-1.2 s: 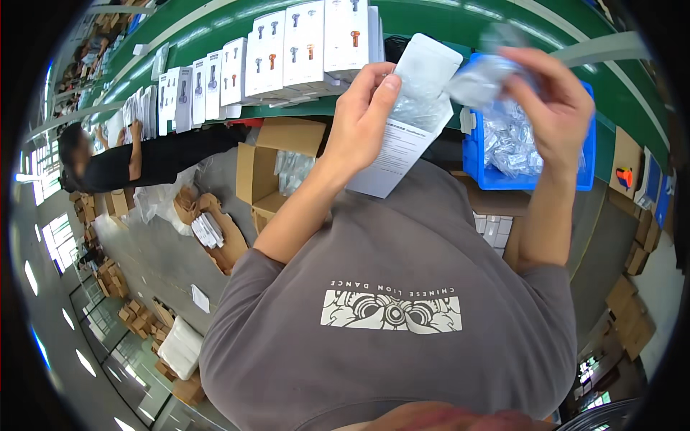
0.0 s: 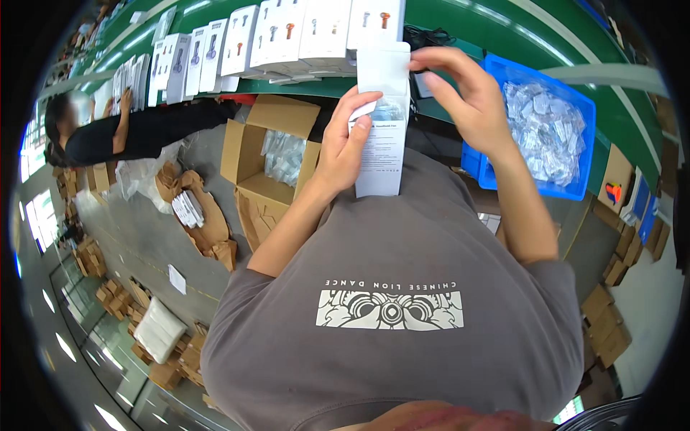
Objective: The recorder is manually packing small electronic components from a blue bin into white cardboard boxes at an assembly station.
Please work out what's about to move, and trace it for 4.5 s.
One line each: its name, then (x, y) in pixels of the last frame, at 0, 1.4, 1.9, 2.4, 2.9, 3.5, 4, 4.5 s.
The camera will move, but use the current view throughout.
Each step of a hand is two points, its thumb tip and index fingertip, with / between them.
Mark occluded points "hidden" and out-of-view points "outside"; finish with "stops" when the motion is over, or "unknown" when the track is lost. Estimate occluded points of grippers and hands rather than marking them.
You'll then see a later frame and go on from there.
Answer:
white product box: (381, 129) (345, 134) outside outside hidden hidden hidden hidden
white product box: (157, 65) (157, 65) (157, 65) (151, 68) (125, 61) (206, 145) (185, 128) (122, 86)
light blue handheld fan in plastic wrap: hidden hidden hidden (155, 25) (155, 25) (179, 23) (187, 7) (112, 20)
left hand: (371, 116)/(379, 91) (387, 140)/(361, 88) outside/(236, 3) (183, 61)/(163, 59) (135, 78)/(148, 66) (196, 162)/(204, 156) (181, 137)/(190, 126) (135, 59)/(156, 36)
right hand: (405, 112)/(401, 112) (382, 119)/(364, 104) outside outside (163, 56)/(137, 56) (197, 19)/(181, 23) (193, 6)/outside outside

